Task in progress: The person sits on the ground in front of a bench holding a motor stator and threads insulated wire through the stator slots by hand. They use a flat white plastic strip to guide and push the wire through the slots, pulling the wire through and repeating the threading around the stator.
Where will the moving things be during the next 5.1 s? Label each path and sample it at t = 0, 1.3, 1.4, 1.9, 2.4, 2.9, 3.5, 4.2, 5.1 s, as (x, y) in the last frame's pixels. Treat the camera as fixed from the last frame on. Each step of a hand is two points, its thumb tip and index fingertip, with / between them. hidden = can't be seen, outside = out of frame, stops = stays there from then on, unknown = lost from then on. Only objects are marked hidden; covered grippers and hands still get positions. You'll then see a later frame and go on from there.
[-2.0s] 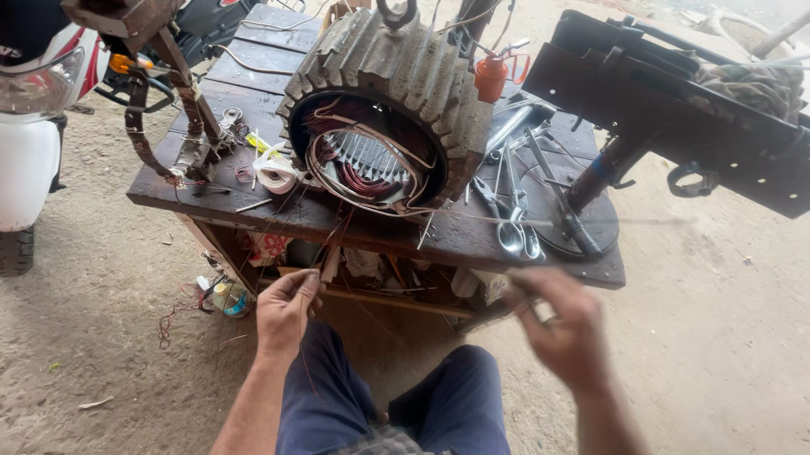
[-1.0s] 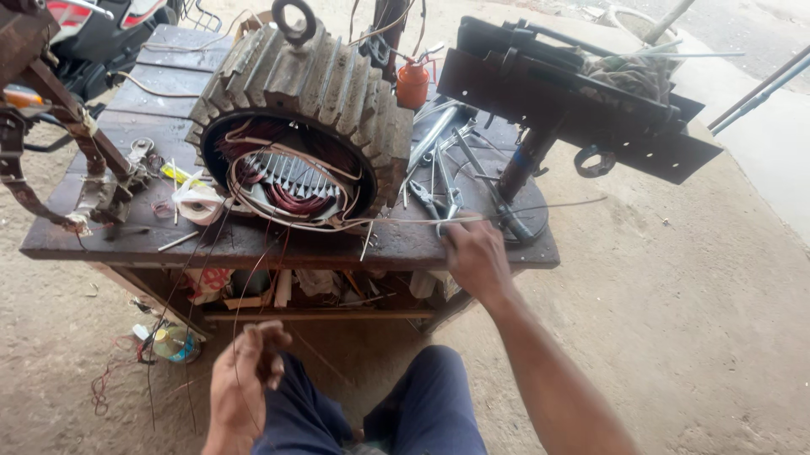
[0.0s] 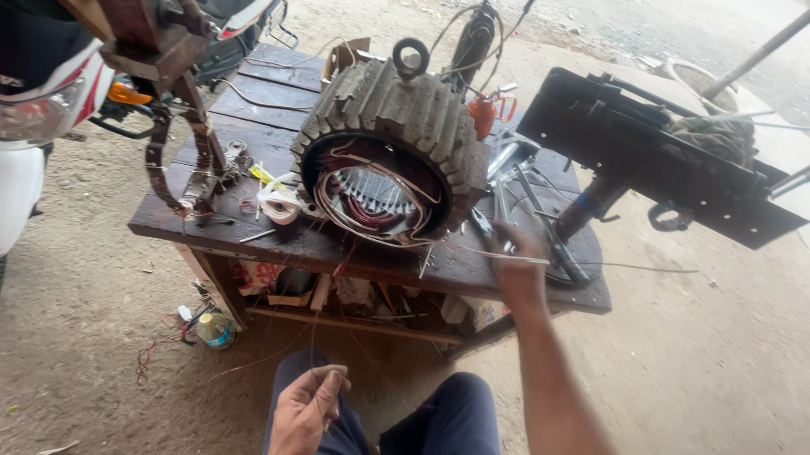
long white insulating sleeve: hidden (463, 387) (461, 390) (464, 385) (474, 396) (452, 392) (408, 309) (419, 276) (487, 335)
thin copper lead wire: (313, 348) (366, 319) (364, 325) (357, 319) (354, 317) (372, 338) (402, 372) (428, 371) (408, 336)
left hand: (334, 375)/(345, 371) (358, 311)/(367, 310) (358, 320)/(366, 318) (325, 270)/(322, 258) (355, 276)/(343, 266) (368, 345)/(373, 343) (408, 396)/(409, 399) (436, 396)/(433, 399) (428, 363)/(420, 349)
right hand: (486, 239)/(492, 226) (471, 422)/(459, 413) (470, 422)/(459, 412) (469, 412)/(456, 403) (479, 405)/(462, 402) (451, 400)/(444, 403) (407, 308)/(404, 305) (422, 284)/(423, 277) (495, 345)/(491, 329)

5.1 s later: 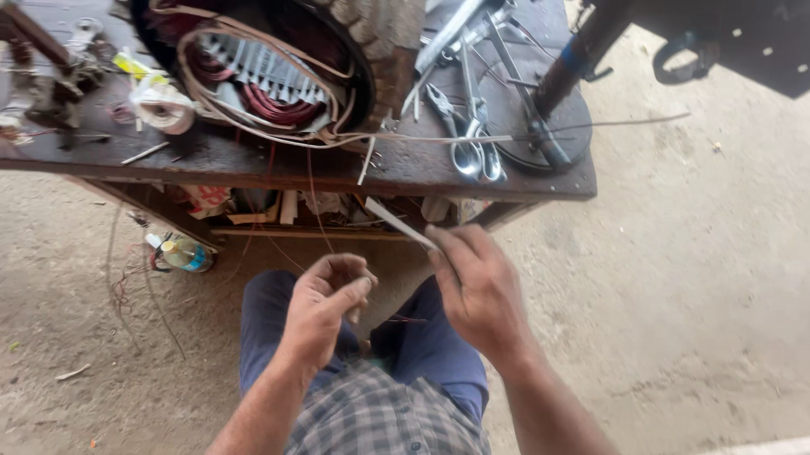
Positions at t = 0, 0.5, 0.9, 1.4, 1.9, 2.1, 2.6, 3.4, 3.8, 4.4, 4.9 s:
long white insulating sleeve: (424, 241) (348, 149) (351, 133) (382, 119) (388, 114) (383, 118) (390, 279) (407, 300) (441, 307) (411, 300) (446, 303)
short white insulating sleeve: (144, 153) (144, 153) (144, 153) (144, 153) (144, 153) (144, 153) (144, 153) (144, 153) (149, 146) (328, 278) (404, 315)
long sleeved lead wire: (499, 138) (499, 139) (496, 134) (461, 101) (467, 94) (458, 89) (494, 116) stops
left hand: (367, 277)/(360, 262) (320, 129)/(308, 116) (320, 120)/(319, 112) (319, 123)/(319, 118) (320, 126)/(320, 121) (323, 128)/(319, 116) (348, 249)/(350, 238) (247, 228)/(258, 216) (137, 137)/(140, 133) (323, 286)/(314, 275) (332, 288)/(310, 276)
right hand: (432, 253)/(429, 233) (356, 174)/(368, 169) (377, 157)/(383, 160) (395, 114)/(393, 104) (400, 112)/(390, 97) (398, 114)/(391, 101) (414, 283)/(410, 271) (402, 318)/(404, 305) (433, 321)/(432, 310) (389, 313)/(387, 297) (417, 321)/(412, 314)

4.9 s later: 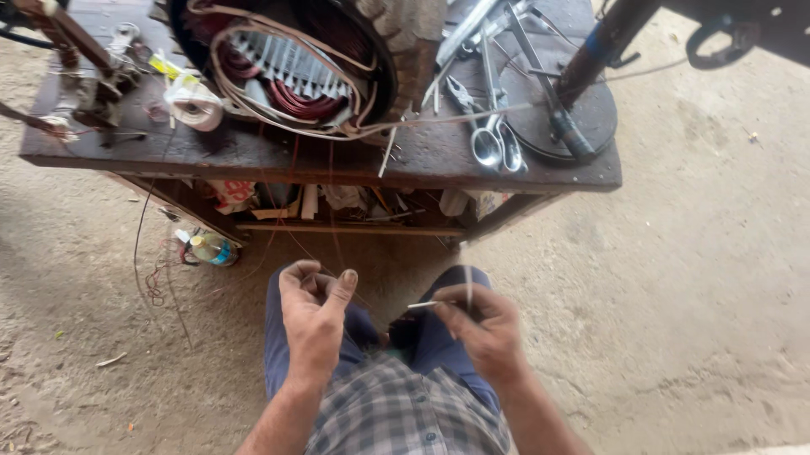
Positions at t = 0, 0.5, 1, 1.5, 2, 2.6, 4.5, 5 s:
long white insulating sleeve: (468, 293) (539, 351) (573, 359) (571, 359) (572, 354) (575, 354) hidden (471, 351)
short white insulating sleeve: (427, 305) (493, 337) (518, 353) (510, 354) (510, 350) (510, 348) hidden (360, 172)
thin copper lead wire: (339, 253) (416, 280) (411, 287) (408, 286) (400, 281) (396, 280) hidden (393, 256)
left hand: (357, 277)/(335, 266) (430, 301)/(446, 312) (417, 306)/(436, 319) (413, 306)/(433, 320) (410, 304)/(430, 317) (403, 304)/(424, 318) unknown
right hand: (440, 310)/(435, 304) (509, 350)/(511, 338) (536, 366)/(536, 356) (531, 367)/(529, 360) (528, 363)/(527, 357) (530, 360)/(531, 353) (453, 335)/(450, 335) (451, 349)/(451, 342)

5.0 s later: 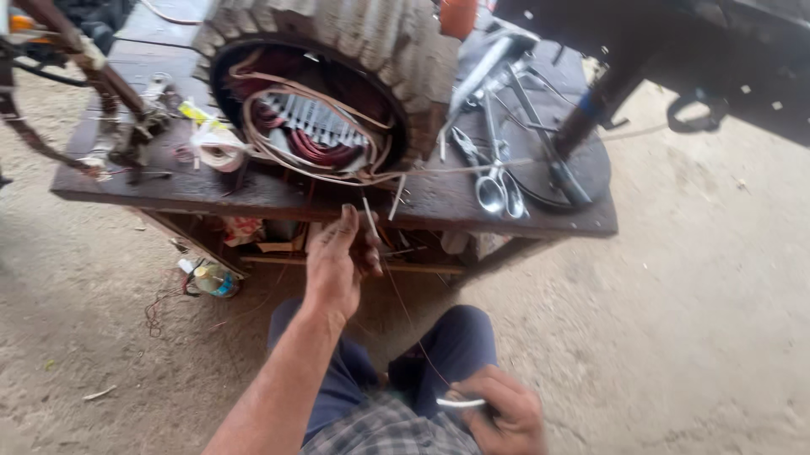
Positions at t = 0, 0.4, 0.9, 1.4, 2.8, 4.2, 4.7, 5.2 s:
long white insulating sleeve: (478, 403) (467, 399) (477, 399) (508, 386) (572, 423) (568, 419) (568, 419) (561, 411)
short white insulating sleeve: (370, 217) (359, 206) (357, 168) hidden hidden hidden hidden hidden
thin copper lead wire: (401, 303) (392, 303) (397, 291) (412, 280) (416, 316) (406, 322) (404, 322) (395, 321)
left hand: (352, 218)/(375, 231) (365, 233)/(384, 250) (348, 166)/(366, 188) (419, 289)/(433, 298) (452, 355)/(455, 360) (438, 356)/(442, 358) (435, 355)/(439, 358) (432, 355)/(436, 356)
right hand: (458, 401)/(458, 393) (437, 398)/(443, 390) (448, 396)/(456, 395) (475, 386)/(483, 386) (573, 429)/(567, 418) (565, 422)/(559, 413) (565, 422)/(559, 414) (561, 417)/(559, 405)

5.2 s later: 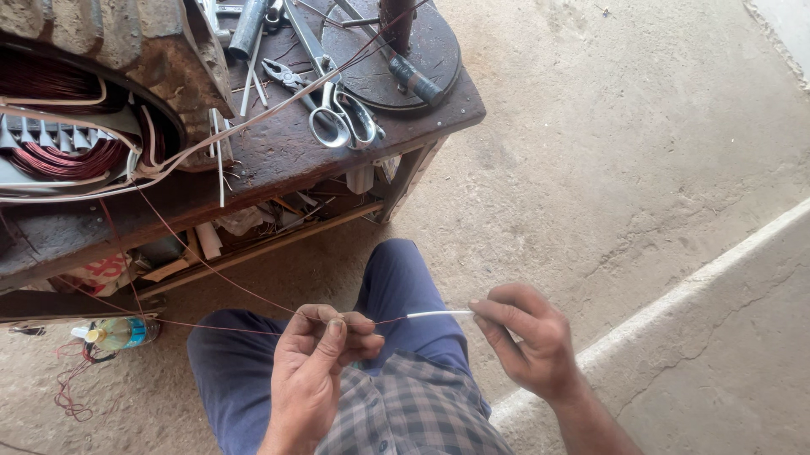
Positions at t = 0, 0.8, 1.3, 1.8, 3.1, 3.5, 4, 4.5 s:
long white insulating sleeve: (475, 312) (412, 310) (368, 285) (329, 250) (287, 274) (287, 274) (261, 258) (239, 242)
thin copper lead wire: (281, 306) (259, 284) (246, 253) hidden (173, 250) (179, 231) (272, 265) (262, 274)
left hand: (335, 320)/(341, 318) (324, 300)/(328, 292) (279, 260)/(285, 260) (216, 225)/(238, 222) (198, 246)/(106, 227) (202, 239)/(165, 215) (178, 212)/(134, 191) (155, 189)/(106, 163)
right hand: (476, 318)/(471, 308) (400, 317)/(402, 306) (359, 295)/(363, 287) (309, 261)/(322, 265) (367, 293)/(367, 288) (368, 303)/(369, 296) (380, 319)/(376, 314) (364, 351)/(364, 350)

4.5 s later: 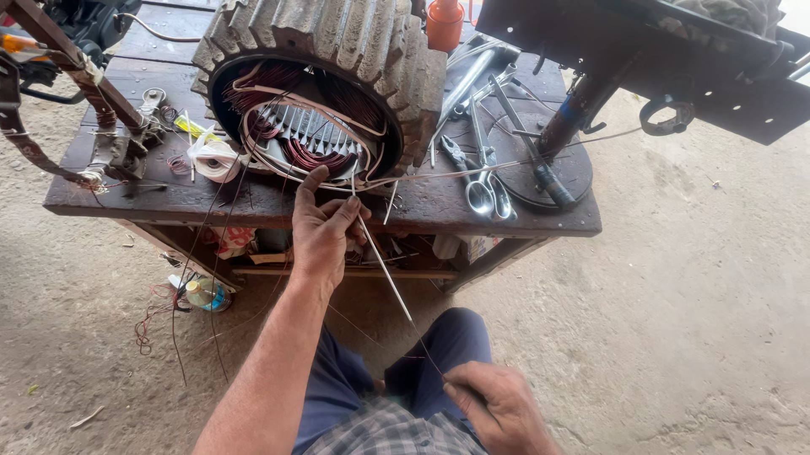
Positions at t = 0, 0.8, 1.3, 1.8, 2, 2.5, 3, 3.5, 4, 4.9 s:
long white insulating sleeve: (381, 260) (401, 249) (405, 238) (391, 235) (348, 236) (317, 245) (324, 251) (330, 237) (313, 237) (344, 253)
thin copper lead wire: (395, 291) (422, 284) (481, 279) (471, 249) (416, 231) (346, 227) (340, 232) (366, 195) (355, 207) (420, 249)
left hand: (352, 202)/(326, 173) (368, 191)/(350, 157) (443, 278)/(450, 257) (436, 257)/(434, 254) (400, 246)/(399, 241) (337, 246)/(334, 246) (334, 252)/(332, 253) (355, 214)/(349, 213) (336, 230)/(336, 227) (385, 297)/(386, 284)
right hand: (450, 390)/(448, 390) (491, 374)/(489, 367) (543, 310)/(543, 309) (563, 242)/(567, 239) (643, 237)/(647, 242) (430, 311)/(432, 301) (395, 333)/(398, 323) (402, 335)/(406, 325) (441, 292)/(442, 285) (426, 165)/(424, 155)

